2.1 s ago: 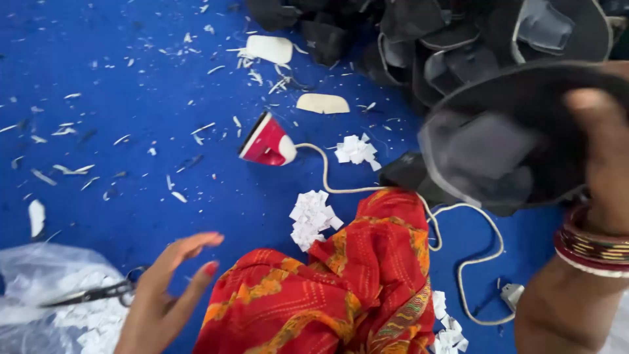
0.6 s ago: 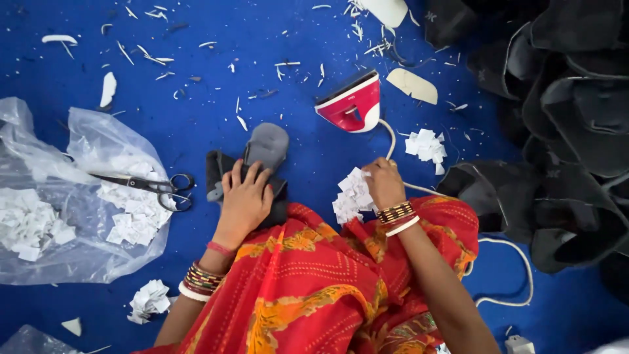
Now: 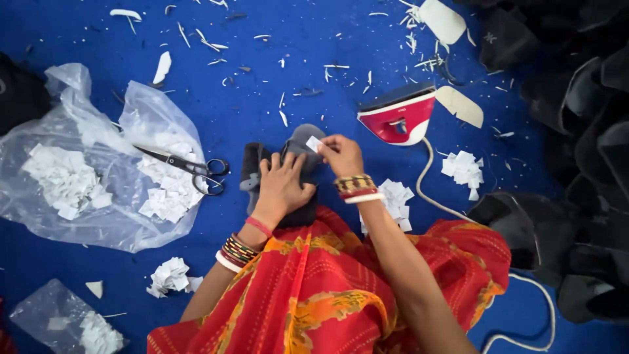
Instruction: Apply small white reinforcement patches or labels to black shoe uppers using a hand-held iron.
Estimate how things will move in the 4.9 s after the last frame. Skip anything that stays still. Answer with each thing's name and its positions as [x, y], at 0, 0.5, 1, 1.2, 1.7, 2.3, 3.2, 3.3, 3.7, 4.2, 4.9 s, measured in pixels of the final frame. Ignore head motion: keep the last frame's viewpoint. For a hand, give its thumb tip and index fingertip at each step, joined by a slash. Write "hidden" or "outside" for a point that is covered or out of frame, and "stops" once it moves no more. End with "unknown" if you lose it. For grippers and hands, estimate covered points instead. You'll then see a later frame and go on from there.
pink and white iron: [400, 117] [400, 117] [374, 99] [334, 123] [321, 119] [315, 146] [315, 117] [327, 81] [387, 110] [422, 129] [422, 129]
left hand: [310, 186]/[303, 154] [311, 175]/[304, 139] [311, 177]/[302, 140] [311, 176]/[300, 140] [305, 189]/[303, 173] [303, 194]/[251, 148] [302, 193]/[253, 148] [302, 191]/[264, 151] [287, 174]/[274, 151] [252, 152]/[242, 123] [215, 158]/[220, 143]
right hand: [318, 149]/[318, 145] [322, 140]/[335, 135] [377, 106]/[386, 96] [319, 116]/[344, 108] [301, 114]/[322, 103] [302, 137]/[322, 128] [300, 111]/[320, 100] [314, 82]/[333, 76] [421, 113]/[404, 106] [309, 173]/[308, 159] [508, 177]/[518, 165]

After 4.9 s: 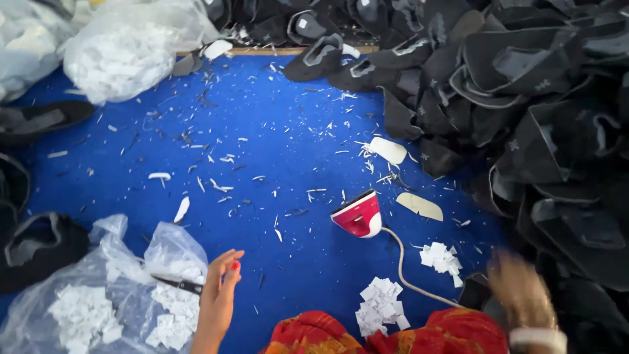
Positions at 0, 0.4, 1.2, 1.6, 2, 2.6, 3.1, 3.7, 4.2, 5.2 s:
pink and white iron: [359, 216] [359, 216] [359, 216] [359, 216] [359, 216] [359, 216] [359, 216] [359, 216] [345, 217] [324, 229]
black shoe upper with grey tongue: [482, 295] [516, 305] [282, 228] [290, 254] [302, 252] [302, 254] [296, 263] [287, 268] [289, 270] [291, 277]
small white label: hidden hidden hidden hidden hidden [389, 286] [362, 268] [316, 238] [315, 238] [319, 248]
left hand: [234, 265]/[239, 253] [250, 270]/[252, 259] [237, 241]/[243, 230] [292, 262]/[310, 234] [306, 272]/[319, 252] [307, 275]/[320, 253] [307, 279]/[315, 259] [312, 276]/[313, 242] [318, 281]/[314, 241] [311, 288]/[315, 261]
right hand: [493, 262]/[498, 250] [547, 289]/[552, 287] [311, 256]/[307, 202] [312, 258]/[303, 235] [419, 274]/[415, 270] [388, 294]/[387, 281] [367, 272]/[361, 261] [320, 231]/[316, 230] [378, 229]/[403, 217] [313, 227]/[329, 216]

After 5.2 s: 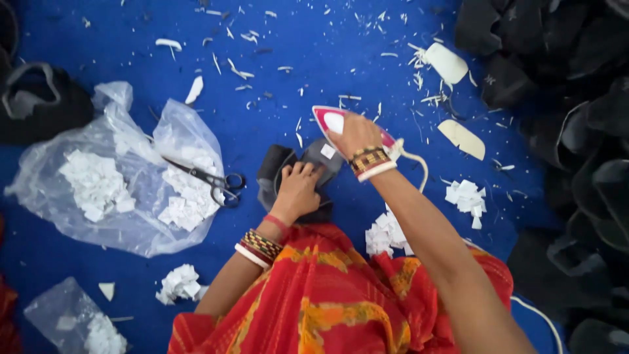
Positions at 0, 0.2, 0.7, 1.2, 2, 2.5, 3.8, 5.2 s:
pink and white iron: [352, 135] [348, 148] [344, 156] [344, 163] [386, 142] [396, 135] stops
black shoe upper with grey tongue: [298, 181] [291, 178] [292, 179] [295, 179] [306, 186] [290, 200] hidden hidden
black shoe upper with grey tongue: [558, 267] [558, 267] [558, 267] [558, 267] [558, 267] [558, 267] [607, 299] [299, 208]
left hand: [314, 194]/[322, 168] [311, 187]/[321, 170] [306, 188]/[290, 145] [310, 203]/[287, 144] [305, 193]/[289, 150] [253, 158]/[241, 124] [291, 181]/[292, 160] [328, 159]/[317, 157]
right hand: [328, 131]/[348, 121] [325, 143]/[346, 135] [325, 155]/[343, 145] [328, 158]/[346, 148] [420, 148]/[409, 142] [297, 189]/[287, 177] [609, 304]/outside [320, 171]/[304, 159]

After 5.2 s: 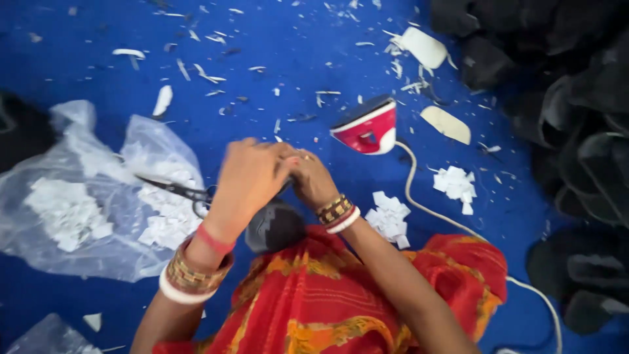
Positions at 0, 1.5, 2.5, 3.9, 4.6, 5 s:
black shoe upper with grey tongue: [274, 214] [279, 196] [273, 197] [283, 203] [281, 201] [277, 198]
small white label: hidden [320, 173] [298, 156] [303, 160] [321, 169] [454, 183]
left hand: [293, 162]/[284, 161] [287, 192]/[291, 167] [293, 194]/[300, 158] [295, 202]/[291, 155] [297, 222]/[284, 179] [298, 214]/[290, 175]
right hand: [291, 173]/[272, 163] [324, 165]/[320, 161] [306, 157]/[308, 151] [306, 167]/[306, 155] [324, 169]/[326, 167] [445, 183]/[456, 174]

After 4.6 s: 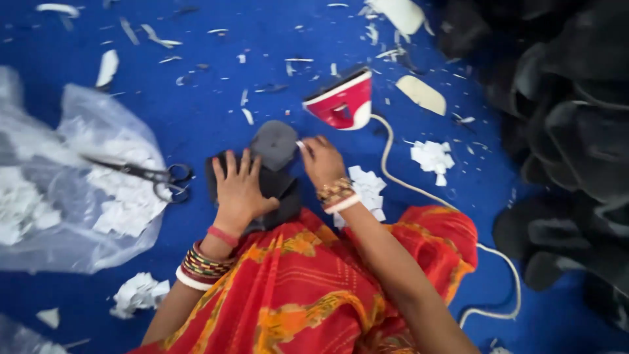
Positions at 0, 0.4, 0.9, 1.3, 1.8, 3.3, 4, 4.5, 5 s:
pink and white iron: [341, 101] [341, 101] [341, 101] [341, 101] [341, 101] [284, 138] [289, 141] [294, 144] [285, 125]
small white label: [301, 145] [433, 158] [458, 135] stops
small white label: hidden hidden [352, 171] [300, 152] [279, 138] hidden hidden hidden hidden
left hand: [275, 202]/[261, 156] [276, 193]/[266, 152] [278, 193]/[266, 152] [279, 190]/[270, 148] [277, 180]/[274, 142] [272, 187]/[267, 160] [268, 185]/[264, 161] stops
right hand: [303, 145]/[304, 144] [423, 159]/[434, 150] [359, 169]/[361, 167] [308, 150]/[305, 147] [285, 138]/[287, 133] [267, 137]/[292, 124] [272, 137]/[296, 126] [279, 141]/[301, 130] [266, 124]/[291, 110]

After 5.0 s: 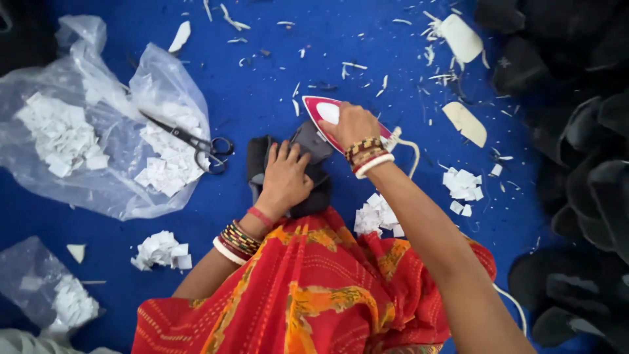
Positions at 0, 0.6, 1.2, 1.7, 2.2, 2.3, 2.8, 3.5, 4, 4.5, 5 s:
pink and white iron: [339, 126] [394, 102] [405, 105] stops
black shoe upper with grey tongue: [290, 172] [298, 172] [310, 185] hidden hidden hidden hidden hidden hidden hidden hidden
black shoe upper with grey tongue: hidden hidden outside outside outside [527, 107] [360, 156] [323, 180] [315, 182] [302, 176] [300, 178]
small white label: hidden [328, 137] [316, 147] hidden hidden hidden hidden hidden hidden hidden hidden
small white label: hidden hidden hidden hidden hidden hidden hidden [386, 194] [371, 166] [335, 144] [330, 143]
left hand: [305, 180]/[306, 157] [308, 194]/[311, 151] [289, 169]/[289, 137] [207, 144]/[199, 102] [309, 170]/[316, 132] [317, 166]/[321, 117] [342, 182]/[324, 126] [314, 193]/[331, 172] [315, 174]/[317, 170] [315, 169]/[331, 148] [315, 168]/[327, 147]
right hand: [319, 122]/[345, 115] [431, 111]/[421, 105] [315, 184]/[323, 169] outside [482, 188]/[501, 175] [415, 222]/[414, 207] [314, 164]/[302, 157] [385, 200]/[386, 188] [381, 169]/[378, 161] [339, 147]/[345, 139] [335, 147]/[339, 143]

